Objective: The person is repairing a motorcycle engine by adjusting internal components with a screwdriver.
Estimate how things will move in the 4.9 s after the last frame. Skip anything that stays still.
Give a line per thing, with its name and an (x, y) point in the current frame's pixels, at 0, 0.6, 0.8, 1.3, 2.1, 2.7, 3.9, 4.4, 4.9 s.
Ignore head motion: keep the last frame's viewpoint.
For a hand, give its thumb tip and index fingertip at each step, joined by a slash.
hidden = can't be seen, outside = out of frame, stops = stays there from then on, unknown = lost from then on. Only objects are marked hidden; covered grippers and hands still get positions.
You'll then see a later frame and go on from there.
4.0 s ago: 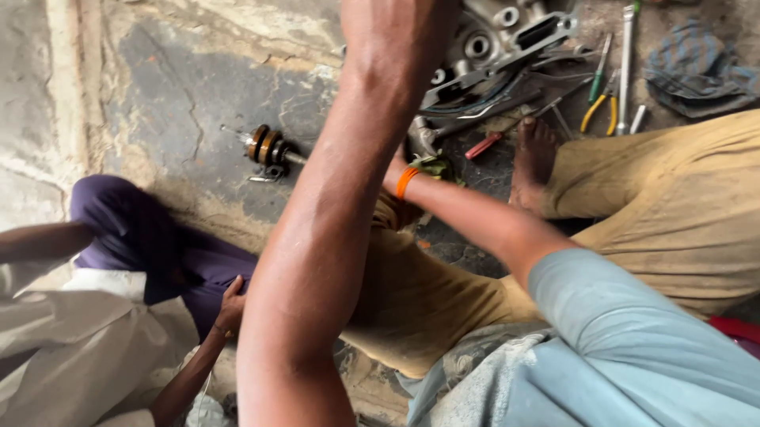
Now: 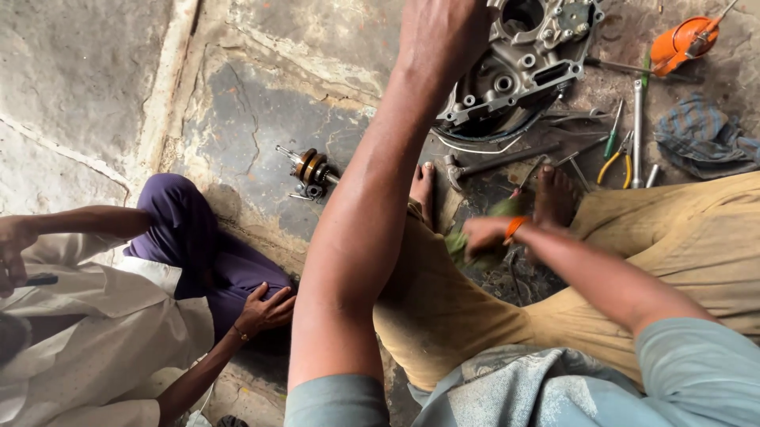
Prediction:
green cloth rag: (473, 247) (482, 215) stops
right hand: (470, 259)/(475, 255) (483, 211)/(480, 194) (527, 187)/(518, 168) (593, 48)/(605, 29) (597, 62)/(601, 39) (595, 39)/(595, 25) (599, 34)/(598, 21) unknown

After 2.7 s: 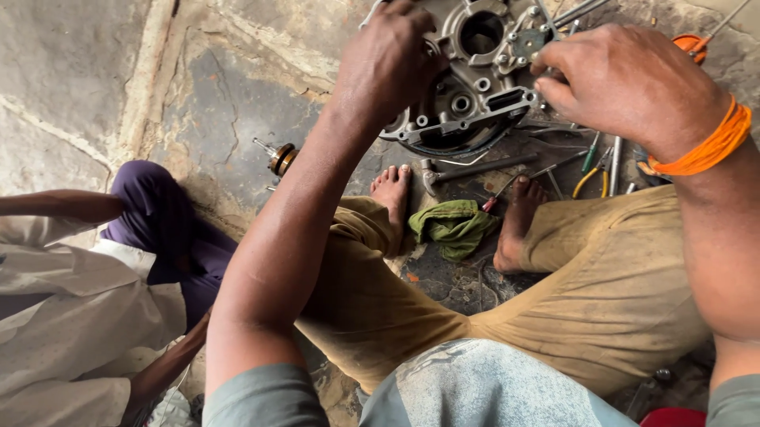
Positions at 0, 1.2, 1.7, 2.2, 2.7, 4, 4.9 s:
blue-grey striped rag: (656, 168) (656, 168) (656, 168) (656, 168) (656, 168) (659, 182) (526, 130)
green-handled screwdriver: (593, 148) (593, 148) (593, 148) (593, 148) (572, 164) hidden (542, 119)
left hand: (446, 56)/(425, 35) (432, 57)/(403, 49) (420, 48)/(411, 36) (417, 49)/(413, 37) (423, 66)/(406, 46) (405, 47)/(370, 56) (522, 157)/(515, 136)

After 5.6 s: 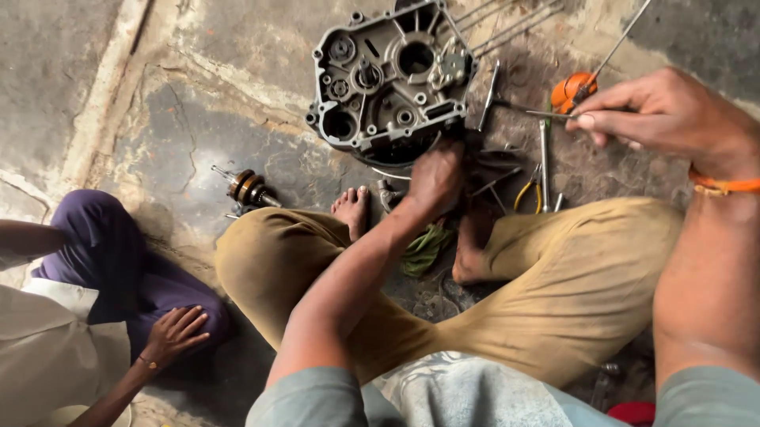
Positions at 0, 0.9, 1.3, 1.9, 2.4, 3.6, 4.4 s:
blue-grey striped rag: (475, 160) (489, 137) stops
green-handled screwdriver: (570, 116) (543, 19) outside (382, 22) (397, 11) (409, 41) (392, 51)
left hand: (460, 155)/(460, 148) (373, 80)/(362, 93) (364, 75)/(355, 72) (385, 69)/(362, 86) (364, 89)/(361, 74) stops
right hand: (582, 127)/(575, 125) (582, 45)/(594, 25) (505, 48)/(515, 23) (452, 81)/(456, 50) (474, 40)/(482, 12) (482, 69)/(506, 65) (454, 87)/(469, 65)

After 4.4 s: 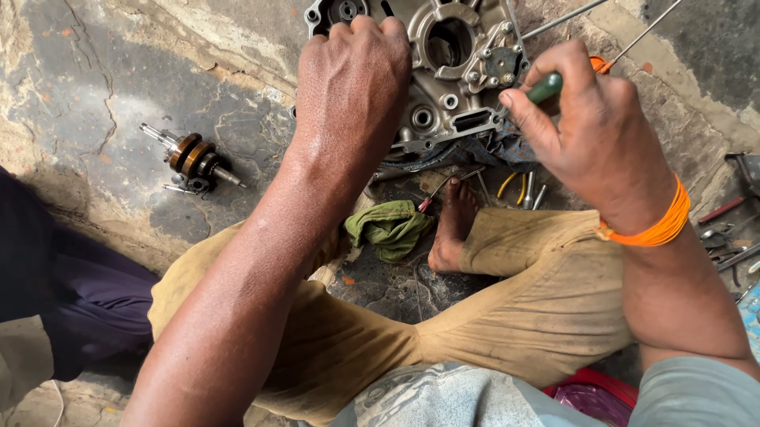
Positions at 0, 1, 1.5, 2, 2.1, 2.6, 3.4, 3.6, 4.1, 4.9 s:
green-handled screwdriver: (528, 96) (546, 126) (552, 150) (546, 144) (543, 145) (550, 139) (533, 71) (517, 68) (511, 70) (652, 105)
left hand: (375, 69)/(375, 49) (375, 69)/(375, 48) (378, 69)/(376, 51) (383, 69)/(374, 51) (382, 70)/(374, 52) (383, 69)/(374, 50) (375, 67)/(377, 53) (373, 66)/(374, 50) (379, 67)/(376, 53) (411, 53)/(369, 55)
right hand: (510, 96)/(542, 74) (547, 130)/(552, 130) (549, 162)/(556, 139) (539, 154)/(549, 136) (535, 151)/(545, 136) (541, 143)/(553, 130) (516, 76)/(515, 76) (503, 71)/(508, 81) (499, 87)/(529, 96) (626, 74)/(647, 86)

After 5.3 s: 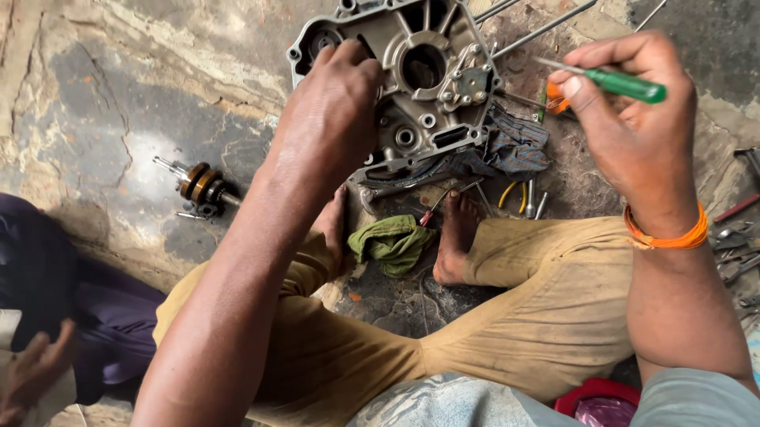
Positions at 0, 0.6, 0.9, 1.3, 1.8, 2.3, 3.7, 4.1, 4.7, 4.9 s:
green-handled screwdriver: (596, 77) (564, 70) (557, 71) (572, 52) (575, 55) (537, 105) (432, 207) (417, 217) (415, 234) (415, 234)
left hand: (357, 102)/(368, 87) (374, 91)/(344, 76) (383, 89)/(345, 79) (377, 88)/(345, 81) (377, 90)/(347, 80) (366, 79)/(355, 85) (374, 63)/(376, 63) (397, 65)/(383, 59) unknown
right hand: (573, 73)/(598, 60) (542, 70)/(557, 73) (539, 66)/(554, 65) (552, 41)/(562, 53) (558, 39)/(582, 45) (506, 92)/(534, 111) (426, 217)/(438, 199) (410, 222)/(424, 213) (413, 241)/(423, 226) (411, 245)/(426, 228)

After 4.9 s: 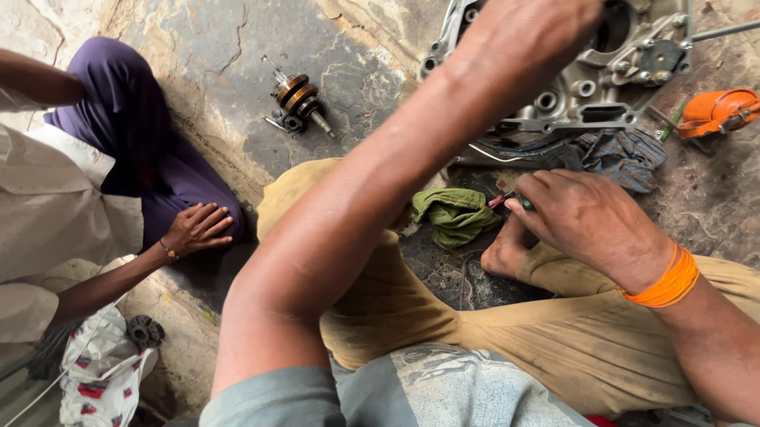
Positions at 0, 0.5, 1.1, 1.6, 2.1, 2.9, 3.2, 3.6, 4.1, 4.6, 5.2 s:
green-handled screwdriver: (520, 199) (523, 201) (523, 185) (522, 179) (536, 204) (538, 183) hidden hidden hidden hidden (545, 177)
left hand: (559, 30)/(575, 15) (540, 36)/(550, 11) (531, 15)/(502, 15) (518, 20)/(517, 15) (507, 61)/(516, 49) (526, 32)/(510, 43) (540, 33)/(518, 31) (550, 37)/(524, 22) (525, 33)/(494, 36) (518, 32)/(508, 32) (551, 35)/(543, 24)
right hand: (512, 209)/(534, 197) (523, 207)/(527, 188) (532, 212)/(531, 207) (528, 205)/(527, 197) (538, 222)/(528, 199) (556, 203)/(535, 191) (561, 214)/(546, 197) (554, 204)/(548, 199) (550, 202)/(546, 198) (551, 206)/(542, 197) (564, 204)/(543, 189)

